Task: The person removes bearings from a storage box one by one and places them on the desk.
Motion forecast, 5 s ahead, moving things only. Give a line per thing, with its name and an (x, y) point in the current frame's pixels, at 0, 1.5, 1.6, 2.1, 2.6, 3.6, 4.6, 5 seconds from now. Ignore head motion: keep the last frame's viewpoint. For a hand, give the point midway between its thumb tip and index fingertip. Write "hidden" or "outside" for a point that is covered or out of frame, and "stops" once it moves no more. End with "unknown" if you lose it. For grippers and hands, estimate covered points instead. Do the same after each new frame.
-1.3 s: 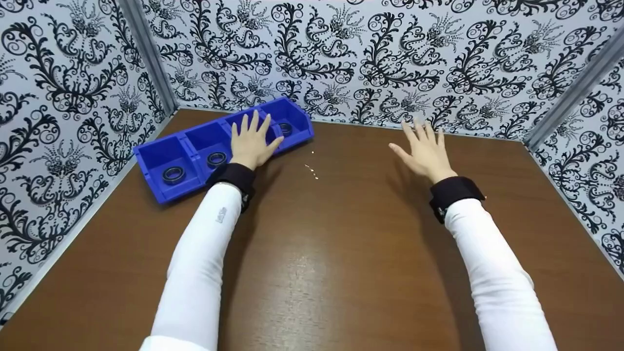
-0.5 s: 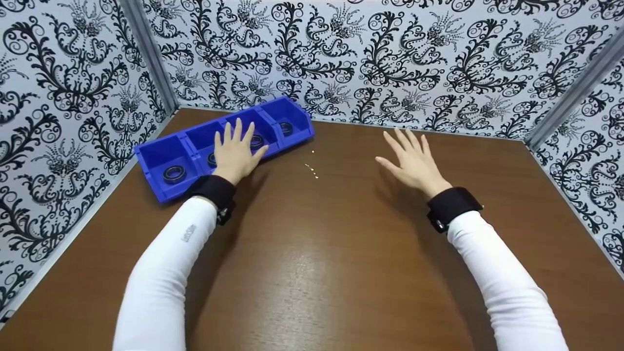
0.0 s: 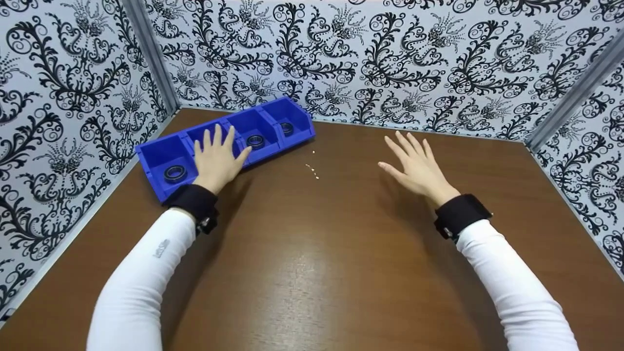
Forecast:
left hand: (243, 140) (179, 165) (175, 166) (155, 168) (152, 172) (153, 175) stops

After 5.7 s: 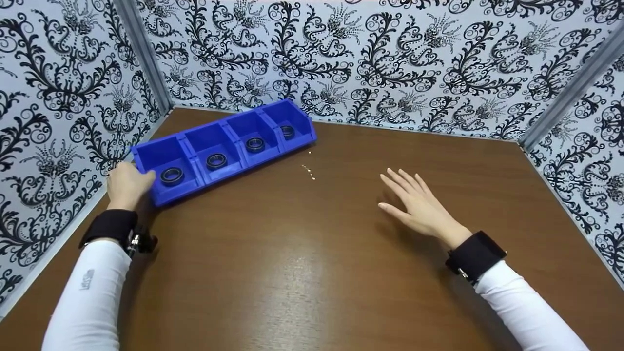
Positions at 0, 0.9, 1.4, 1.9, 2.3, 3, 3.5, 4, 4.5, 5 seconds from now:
blue four-compartment storage box: (227, 151) (236, 153) (240, 155) (245, 157) (250, 158) (262, 160) (270, 163) (278, 165) (283, 167) (290, 170)
left hand: (151, 179) (158, 180) (160, 180) (166, 181) (170, 181) (182, 181) (191, 180) (197, 179) (200, 181) (205, 182)

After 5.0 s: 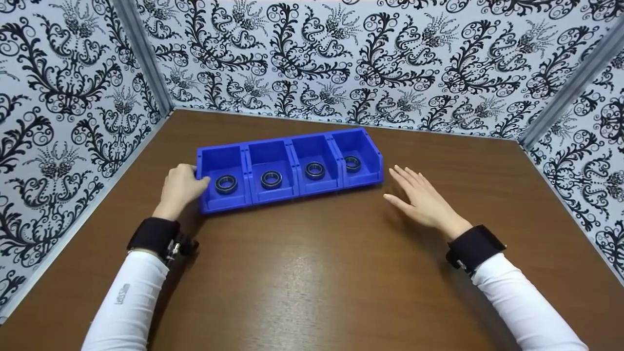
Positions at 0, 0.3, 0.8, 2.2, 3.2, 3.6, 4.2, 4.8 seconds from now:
blue four-compartment storage box: (290, 170) (292, 171) (296, 173) (305, 178) (314, 181) (322, 181) (330, 182) (334, 184)
left hand: (206, 183) (206, 184) (210, 184) (217, 188) (225, 187) (231, 185) (239, 184) (245, 183)
right hand: (390, 186) (390, 183) (391, 177) (393, 171) (404, 179) (410, 185) (417, 188) (422, 193)

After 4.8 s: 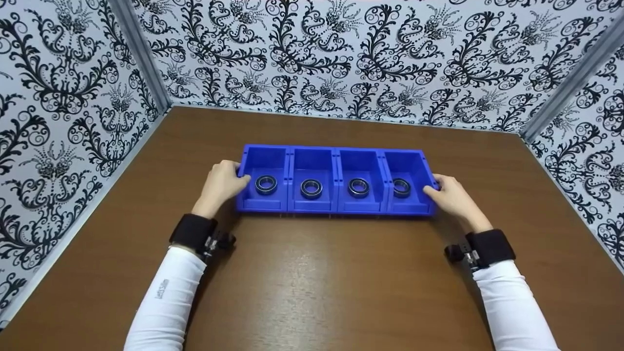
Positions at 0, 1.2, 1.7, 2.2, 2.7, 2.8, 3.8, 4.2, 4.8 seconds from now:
left hand: (247, 181) (256, 178) (259, 174) stops
right hand: (426, 188) (435, 192) (437, 191) (437, 191) (440, 189) (441, 188) (421, 185) (411, 188) (409, 193)

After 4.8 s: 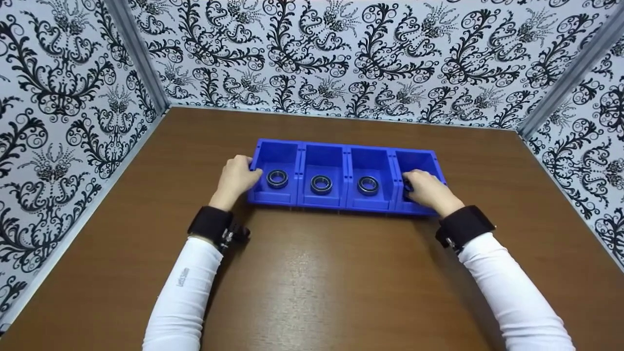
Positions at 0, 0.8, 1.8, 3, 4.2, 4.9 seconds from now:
black and silver ring bearing: (410, 187) (410, 185) (410, 182) (412, 174) (416, 168) (417, 167)
right hand: (409, 191) (403, 193) (404, 188) (409, 177) (411, 172) (411, 171)

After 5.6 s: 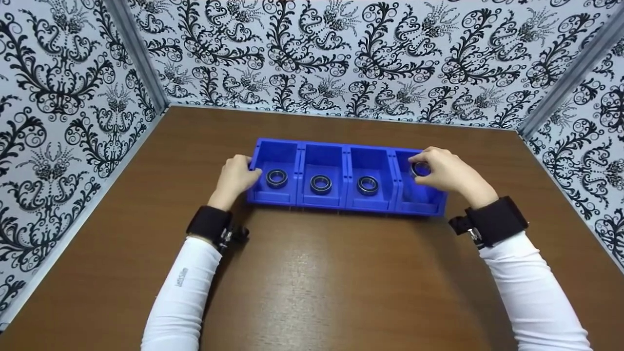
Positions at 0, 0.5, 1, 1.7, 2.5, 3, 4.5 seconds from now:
black and silver ring bearing: (420, 169) (422, 173) (424, 180) (428, 191) (430, 206) (432, 215) (429, 248)
right hand: (415, 173) (417, 177) (419, 183) (422, 194) (422, 209) (424, 219) (423, 255)

